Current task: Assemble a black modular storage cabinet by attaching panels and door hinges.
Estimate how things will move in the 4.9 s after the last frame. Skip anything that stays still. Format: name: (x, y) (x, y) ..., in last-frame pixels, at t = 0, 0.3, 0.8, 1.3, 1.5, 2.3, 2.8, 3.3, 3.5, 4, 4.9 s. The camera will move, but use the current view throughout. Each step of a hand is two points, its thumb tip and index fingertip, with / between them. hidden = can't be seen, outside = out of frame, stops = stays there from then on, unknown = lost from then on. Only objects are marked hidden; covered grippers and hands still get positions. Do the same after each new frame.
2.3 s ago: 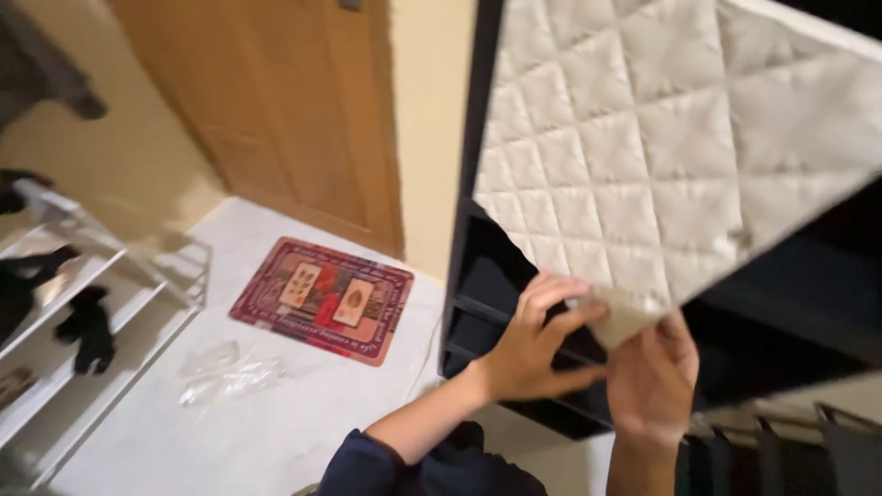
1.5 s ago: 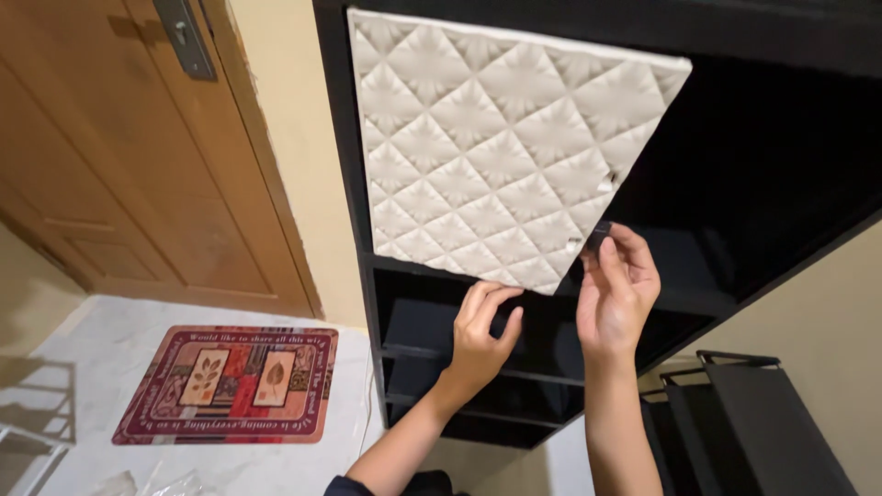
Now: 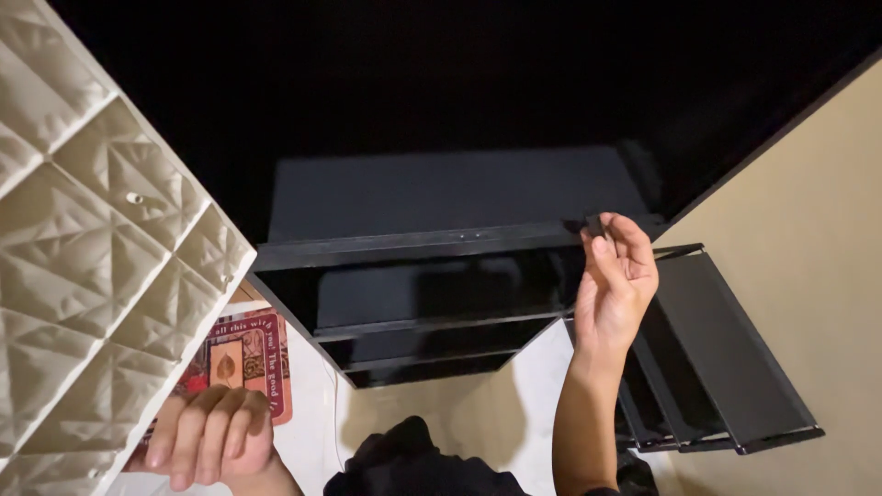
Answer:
white quilted door panel: (90, 262) (84, 269) (79, 195) stops
small black plastic clip: (594, 225) (589, 230) (563, 236) (565, 236) (558, 236) (559, 252) (735, 388) (832, 488) outside outside outside
left hand: (142, 463)/(165, 465) (126, 482)/(161, 478) (374, 342)/(348, 307) (358, 269)/(388, 239) (360, 270)/(388, 238) (389, 232)/(408, 200) (417, 234)/(435, 190) (365, 438)/(394, 379) outside outside unknown
right hand: (600, 241)/(617, 217) (596, 244)/(615, 223) (570, 244)/(583, 229) (565, 245)/(572, 232) (562, 244)/(572, 230) (562, 268)/(573, 244) (724, 403)/(753, 386) outside/(871, 495) outside unknown

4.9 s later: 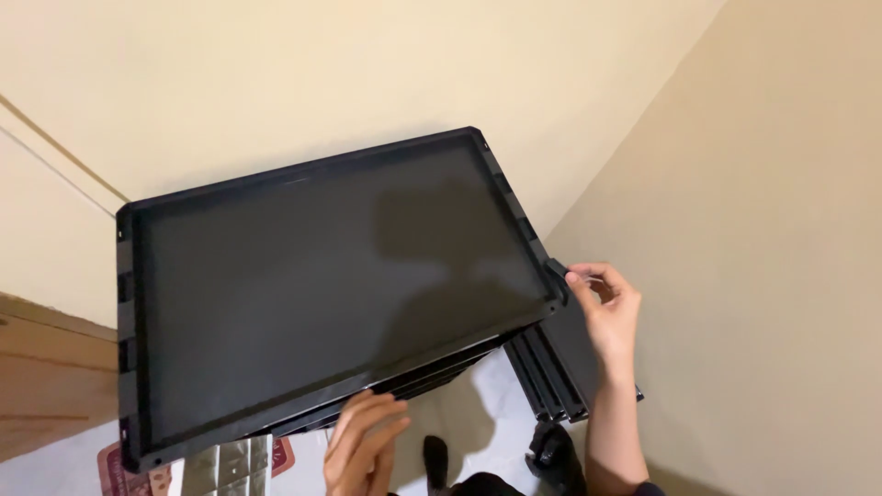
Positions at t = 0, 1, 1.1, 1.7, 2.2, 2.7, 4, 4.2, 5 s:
small black plastic clip: (557, 270) (526, 231) (524, 230) (530, 229) (529, 227) (528, 224) (525, 229) (526, 232) (504, 243)
left hand: (395, 424)/(402, 416) (413, 392)/(424, 369) (415, 389)/(424, 367) (419, 381)/(430, 362) (420, 383)/(431, 360) (429, 380)/(438, 357) (511, 244)/(520, 223) (512, 246)/(521, 221) (510, 264)/(499, 240)
right hand: (572, 276)/(574, 270) (536, 228)/(536, 226) (535, 227)/(534, 224) (536, 224)/(537, 222) (538, 235)/(537, 223) (539, 228)/(536, 217) (539, 231)/(531, 219) (535, 226)/(531, 221) (507, 237)/(507, 234)

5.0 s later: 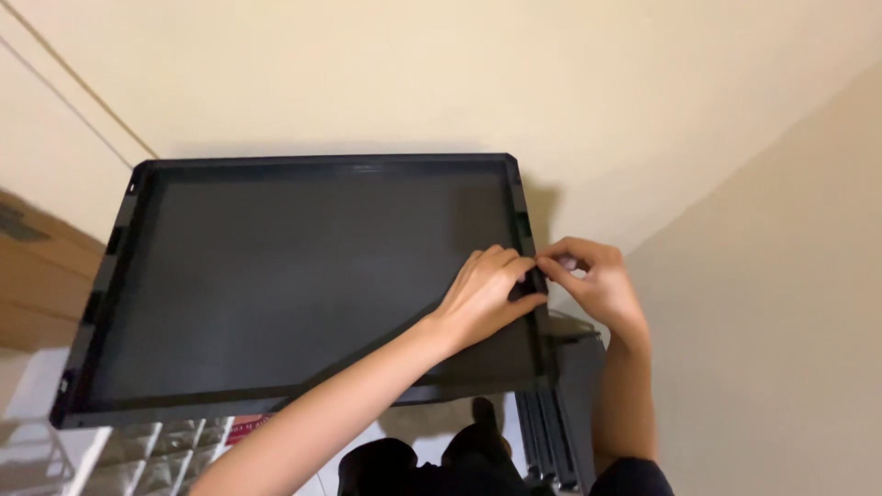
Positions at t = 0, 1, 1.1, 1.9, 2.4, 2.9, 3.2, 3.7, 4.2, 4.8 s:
small black plastic clip: (536, 270) (495, 300) (495, 302) (499, 302) (502, 303) (502, 307) (500, 311) (509, 322) (476, 374) outside
left hand: (535, 295)/(530, 265) (505, 324)/(493, 291) (504, 325)/(492, 293) (510, 326)/(502, 282) (510, 327)/(504, 283) (513, 335)/(507, 288) (512, 335)/(504, 289) (522, 345)/(505, 306) (495, 400)/(465, 367) outside
right hand: (541, 264)/(543, 260) (500, 299)/(503, 288) (499, 298)/(503, 287) (498, 264)/(497, 258) (494, 275)/(494, 265) (493, 280)/(494, 268) (507, 249)/(513, 238) (505, 253)/(508, 245) (486, 287)/(487, 285) (486, 267)/(485, 268)

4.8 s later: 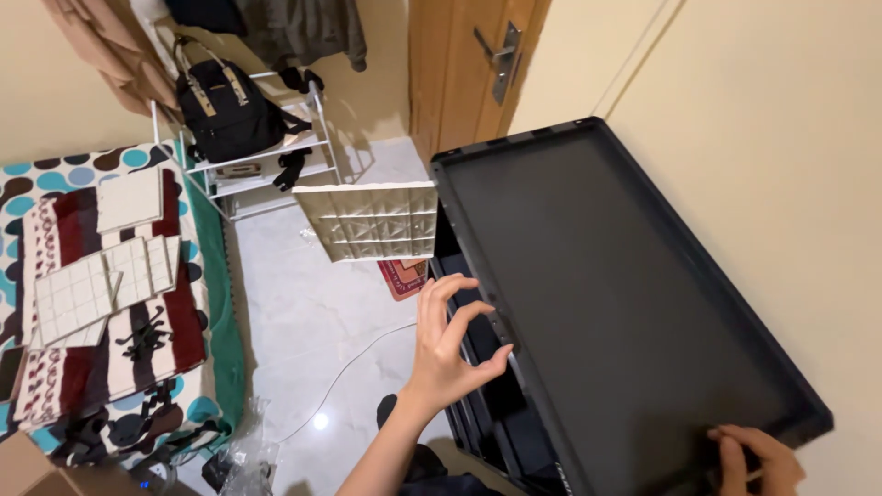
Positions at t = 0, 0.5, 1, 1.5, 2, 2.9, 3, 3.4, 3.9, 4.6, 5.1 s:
small black plastic clip: (500, 328) (428, 326) (405, 351) (383, 354) (336, 403) (234, 373) (232, 363) (256, 342) hidden hidden hidden
white quilted door panel: (72, 296) (72, 296) (72, 296) (72, 296) (72, 296) (72, 296) (72, 296) (72, 296) (72, 296) (78, 290) outside
left hand: (505, 348)/(486, 312) (438, 341)/(412, 311) (413, 369)/(388, 340) (393, 370)/(378, 344) (334, 413)/(339, 384) (239, 390)/(223, 387) (233, 390)/(219, 392) (215, 383)/(205, 387) (227, 393)/(221, 396) (207, 388)/(206, 385) (65, 332)/(89, 318)
right hand: (729, 437)/(726, 437) (744, 447)/(737, 452) (736, 453)/(732, 459) unknown

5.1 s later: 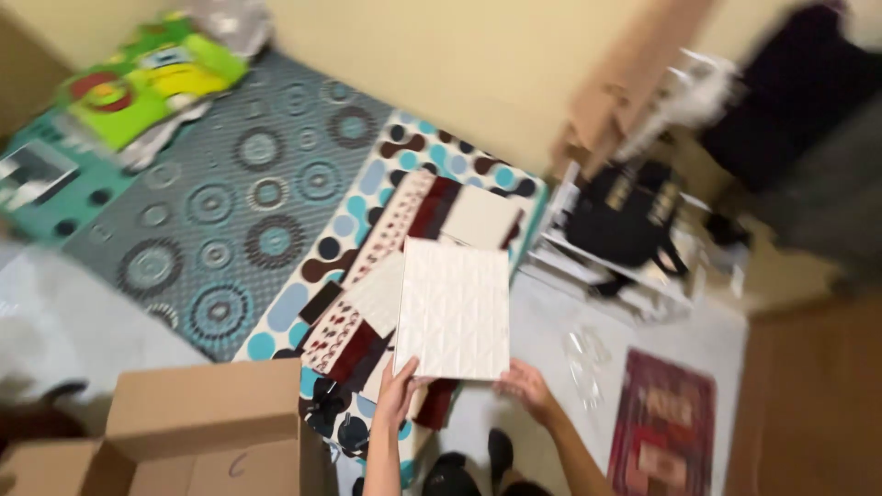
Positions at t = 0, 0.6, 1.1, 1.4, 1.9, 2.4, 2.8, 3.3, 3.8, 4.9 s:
white quilted door panel: (453, 310) outside outside hidden hidden hidden hidden hidden hidden hidden
left hand: (398, 355)/(414, 342) (534, 487)/outside outside outside outside outside outside outside outside outside
right hand: (501, 373)/(491, 364) outside outside outside outside outside outside unknown

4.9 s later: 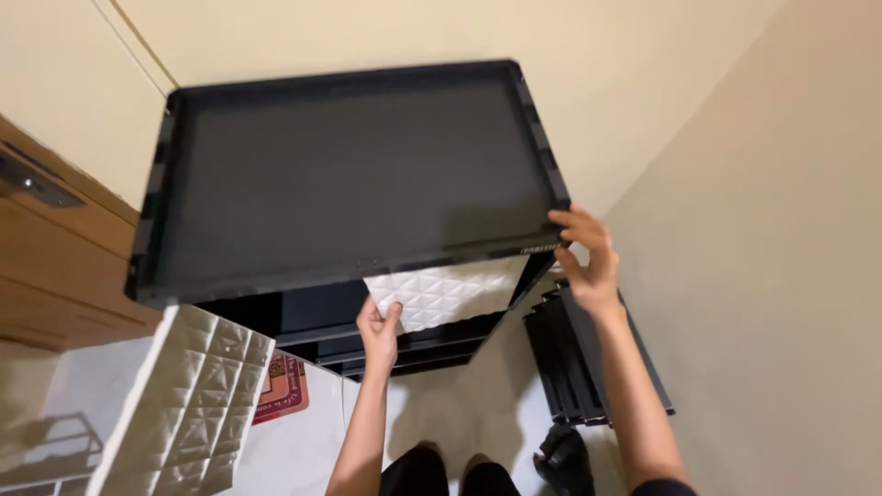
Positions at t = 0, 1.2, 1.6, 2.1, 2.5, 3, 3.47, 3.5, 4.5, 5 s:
white quilted door panel: (448, 292) (480, 273) (477, 285) (472, 279) (472, 273) (471, 274) (471, 278) (470, 279) (476, 273) (475, 259)
left hand: (398, 300)/(393, 284) (426, 274)/(427, 272) (423, 294)/(426, 280) (422, 283)/(422, 284) (422, 281)/(423, 278) (420, 282)/(419, 280) (417, 284)/(413, 290) (417, 284)/(413, 291) (426, 286)/(413, 294) (448, 303)/(420, 273)
right hand: (556, 243)/(565, 230) (594, 178)/(596, 187) (603, 183)/(605, 198) (584, 199)/(588, 208) (567, 214)/(566, 218) (576, 205)/(580, 209) (530, 259)/(566, 232) (522, 273)/(560, 244) (510, 304)/(539, 287) (517, 289)/(542, 283)

